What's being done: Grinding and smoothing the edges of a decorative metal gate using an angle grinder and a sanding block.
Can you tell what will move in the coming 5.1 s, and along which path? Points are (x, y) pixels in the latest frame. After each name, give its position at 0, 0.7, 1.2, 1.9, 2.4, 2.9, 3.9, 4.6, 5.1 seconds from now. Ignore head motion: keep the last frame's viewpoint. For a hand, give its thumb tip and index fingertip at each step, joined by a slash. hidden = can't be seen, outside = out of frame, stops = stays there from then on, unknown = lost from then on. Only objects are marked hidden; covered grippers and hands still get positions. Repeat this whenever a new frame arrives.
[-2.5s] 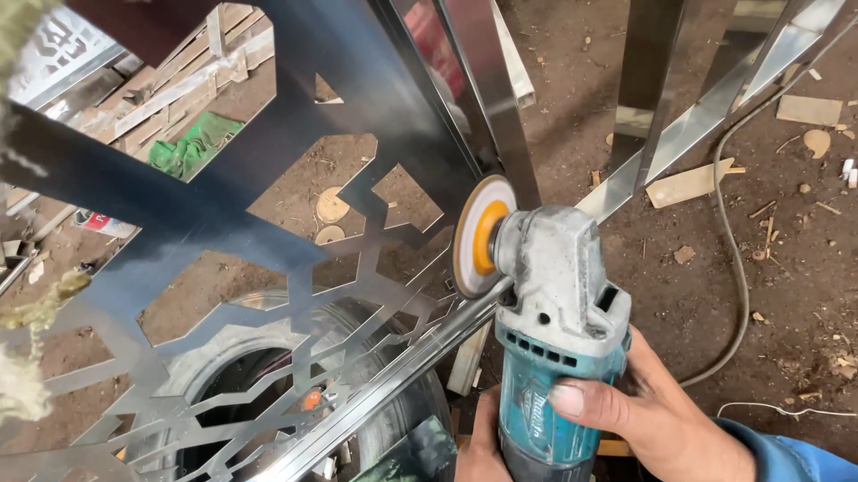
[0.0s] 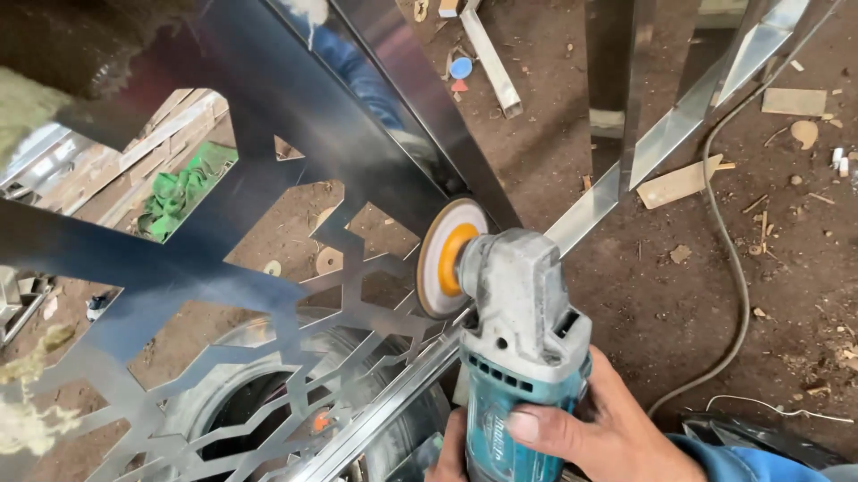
teal Makita angle grinder: (515, 343) (516, 327) (522, 324) (508, 325) stops
left hand: (502, 414)/(452, 415) (513, 414)/(486, 405) (526, 423)/(489, 406) (509, 424)/(469, 386) (501, 428)/(458, 387) (499, 418)/(451, 389) (506, 424)/(476, 413) (506, 426)/(457, 395) (505, 420)/(466, 394)
right hand: (504, 412)/(508, 339) (514, 397)/(510, 324) (520, 391)/(500, 337) (510, 402)/(509, 325) (510, 397)/(507, 322) (510, 405)/(511, 321) (518, 404)/(513, 333) (515, 397)/(508, 310) (516, 393)/(514, 309)

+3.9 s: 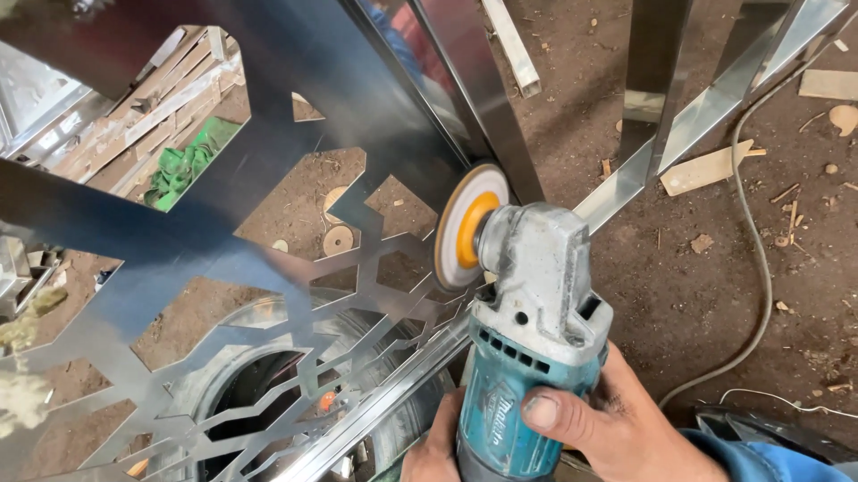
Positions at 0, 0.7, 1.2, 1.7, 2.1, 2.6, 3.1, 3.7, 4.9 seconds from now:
left hand: (523, 414)/(491, 401) (524, 417)/(472, 383) (524, 411)/(482, 382) (525, 418)/(481, 384) (541, 419)/(498, 391) (540, 423)/(494, 390) (523, 439)/(462, 371) (546, 468)/(490, 382) (555, 475)/(498, 388)
right hand: (540, 395)/(533, 321) (542, 389)/(531, 298) (543, 385)/(537, 297) (536, 380)/(531, 303) (547, 383)/(535, 319) (547, 385)/(531, 317) (523, 397)/(523, 313) stops

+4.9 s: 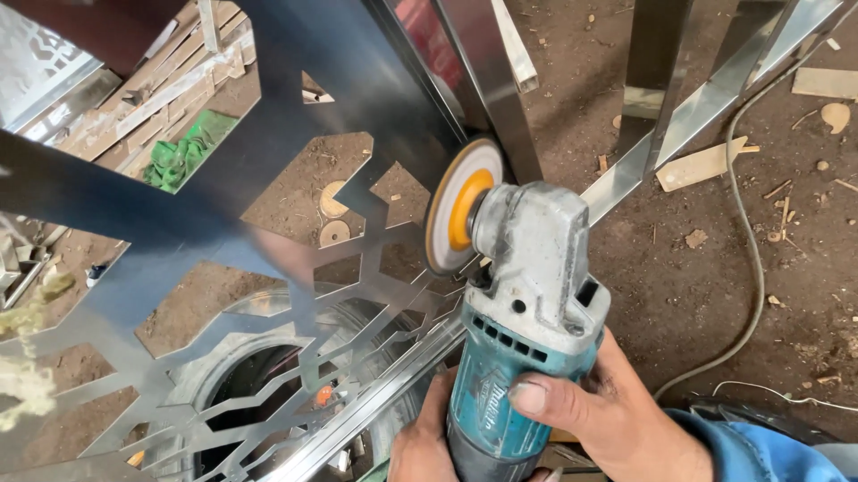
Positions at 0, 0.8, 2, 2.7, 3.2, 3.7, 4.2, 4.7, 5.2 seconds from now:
left hand: (555, 462)/(498, 379) (562, 463)/(488, 376) (544, 468)/(470, 373) (523, 421)/(472, 382) (521, 420)/(477, 382) (519, 417)/(477, 376) (515, 419)/(479, 375) (530, 420)/(484, 372) (528, 419)/(482, 371)

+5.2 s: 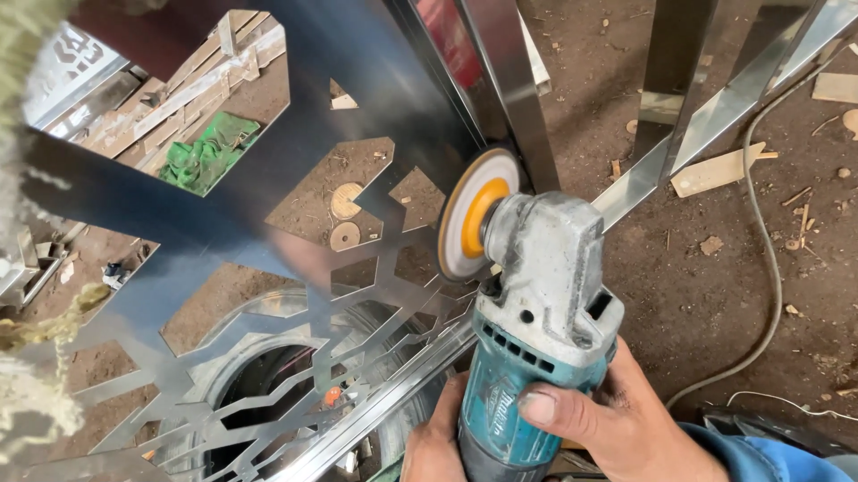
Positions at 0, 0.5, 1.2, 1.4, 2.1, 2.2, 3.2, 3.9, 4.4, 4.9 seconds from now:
teal Makita angle grinder: (538, 317) (550, 321) (548, 322) (553, 323) (549, 325) (547, 324) (539, 326) (541, 346) (511, 333) (543, 321)
left hand: (538, 423)/(491, 374) (538, 429)/(497, 384) (540, 425)/(492, 390) (542, 423)/(498, 392) (537, 424)/(494, 394) (533, 430)/(487, 389) (518, 452)/(466, 379) (499, 428)/(475, 411) (493, 412)/(452, 371) (518, 443)/(470, 381)

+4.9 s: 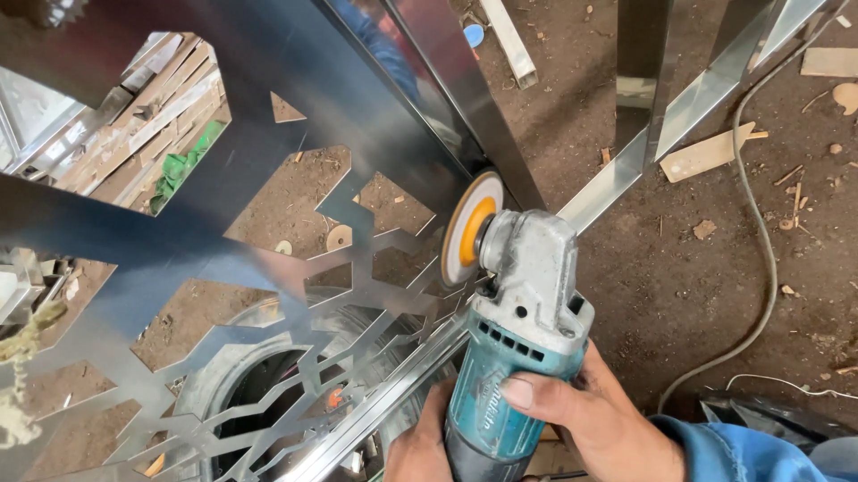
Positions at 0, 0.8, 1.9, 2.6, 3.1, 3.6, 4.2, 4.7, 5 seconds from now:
teal Makita angle grinder: (527, 315) (510, 310) (509, 314) (523, 310) (525, 308) (520, 308) (516, 312) (512, 313) (509, 312)
left hand: (508, 436)/(461, 377) (513, 441)/(452, 360) (498, 416)/(465, 370) (512, 415)/(488, 405) (511, 418)/(481, 404) (508, 421)/(468, 384) (507, 424)/(464, 377) (504, 424)/(457, 371) (493, 426)/(453, 365)
right hand: (511, 379)/(498, 323) (494, 393)/(490, 313) (501, 398)/(503, 320) (515, 397)/(497, 326) (529, 387)/(528, 306) (520, 378)/(509, 307) (511, 387)/(481, 323) (504, 389)/(476, 334) (502, 387)/(477, 320)

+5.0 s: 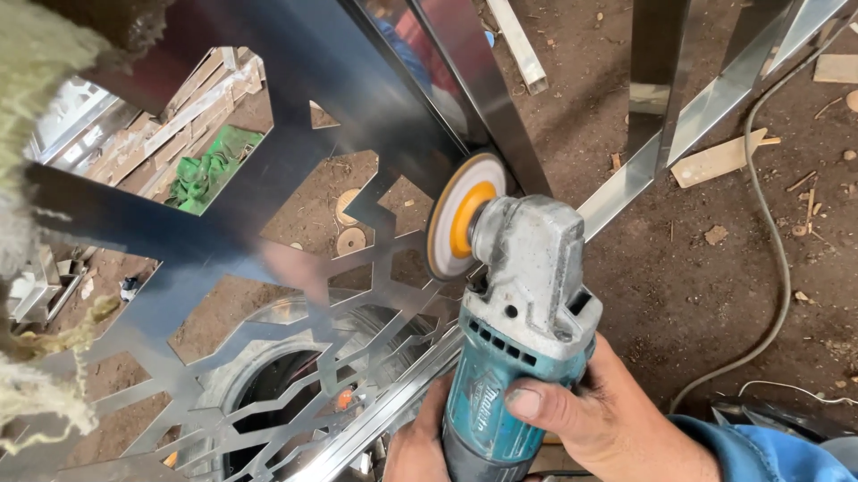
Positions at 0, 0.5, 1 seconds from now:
left hand: (505, 426)/(465, 366) (511, 441)/(465, 369) (521, 463)/(465, 361)

